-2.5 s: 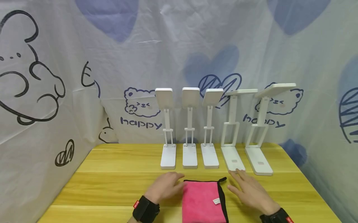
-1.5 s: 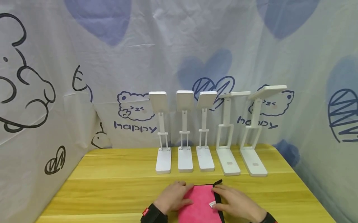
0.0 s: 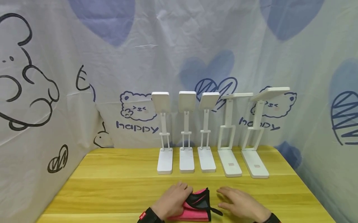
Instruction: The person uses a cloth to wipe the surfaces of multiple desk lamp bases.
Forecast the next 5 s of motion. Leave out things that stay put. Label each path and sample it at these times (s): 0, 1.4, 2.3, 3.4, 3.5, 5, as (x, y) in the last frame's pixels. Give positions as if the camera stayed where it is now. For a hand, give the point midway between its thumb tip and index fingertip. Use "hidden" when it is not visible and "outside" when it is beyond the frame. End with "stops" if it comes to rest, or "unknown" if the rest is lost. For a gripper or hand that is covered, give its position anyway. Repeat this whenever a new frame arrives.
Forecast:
pink cloth with black trim: (195, 206) (189, 197) (148, 182) (141, 175) stops
white folding desk lamp: (164, 134) (164, 134) (164, 134) (164, 134) (164, 133) (166, 145)
left hand: (186, 196) (185, 188) (147, 177) (142, 169) stops
right hand: (213, 194) (208, 190) (176, 175) (157, 170) (157, 170) (163, 185)

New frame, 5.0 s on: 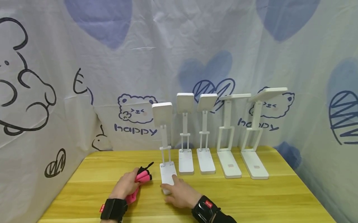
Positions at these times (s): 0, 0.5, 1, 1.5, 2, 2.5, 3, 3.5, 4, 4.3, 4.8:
pink cloth with black trim: (141, 179) (141, 179) (141, 179) (141, 179) (141, 179) (141, 179) (145, 182) (152, 182) (162, 181) (169, 185) (178, 188)
white folding desk lamp: (165, 147) (165, 147) (165, 148) (164, 150) (168, 156) (174, 161) (182, 162) (188, 162) stops
left hand: (142, 172) (142, 173) (142, 172) (143, 173) (142, 173) (142, 173) (146, 176) (152, 178) (164, 172) (171, 176) (179, 179)
right hand: (162, 187) (169, 152) (167, 143) (166, 147) (169, 152) (176, 156) (184, 157) (188, 157) stops

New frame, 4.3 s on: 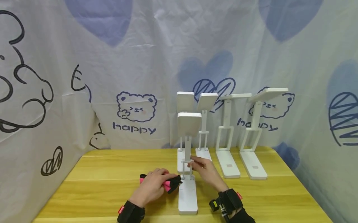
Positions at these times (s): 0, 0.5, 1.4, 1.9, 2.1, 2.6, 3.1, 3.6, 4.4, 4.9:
pink cloth with black trim: (167, 185) (176, 187) (189, 190) (190, 196) (189, 200) (176, 199) (176, 186) (179, 187) (189, 196) (185, 202)
left hand: (169, 175) (178, 179) (189, 180) (191, 186) (191, 194) (177, 195) (178, 183) (183, 180) (192, 187) (186, 197)

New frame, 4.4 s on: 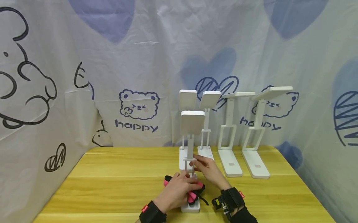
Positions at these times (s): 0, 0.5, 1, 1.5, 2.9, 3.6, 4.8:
pink cloth with black trim: (191, 195) (187, 200) (178, 191) (180, 185) (191, 198) (181, 196) (180, 188)
left hand: (194, 185) (188, 195) (179, 188) (183, 181) (193, 194) (182, 193) (181, 183)

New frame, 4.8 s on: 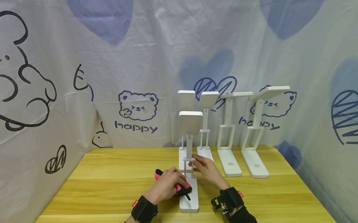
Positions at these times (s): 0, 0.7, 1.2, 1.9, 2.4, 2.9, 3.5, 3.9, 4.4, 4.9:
pink cloth with black trim: (179, 188) (185, 186) (190, 191) (185, 199) (176, 194) (177, 186) (182, 185) (188, 189) (190, 192) (188, 199)
left hand: (181, 183) (186, 177) (191, 182) (188, 195) (178, 191) (180, 183) (185, 179) (190, 181) (191, 185) (191, 192)

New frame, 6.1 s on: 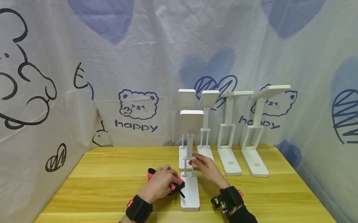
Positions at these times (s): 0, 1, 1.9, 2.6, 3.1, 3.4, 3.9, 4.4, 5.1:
pink cloth with black trim: (173, 186) (185, 188) (188, 196) (182, 199) (176, 198) (171, 195) (163, 186) (157, 183) (146, 180)
white folding desk lamp: (189, 158) (189, 158) (189, 158) (189, 158) (189, 158) (189, 158) (189, 158) (189, 158) (181, 160)
left hand: (175, 181) (188, 179) (190, 189) (184, 194) (178, 193) (174, 188) (165, 179) (159, 175) (149, 174)
right hand: (189, 154) (190, 154) (189, 154) (189, 154) (190, 155) (190, 156) (189, 175) (181, 190) (175, 204)

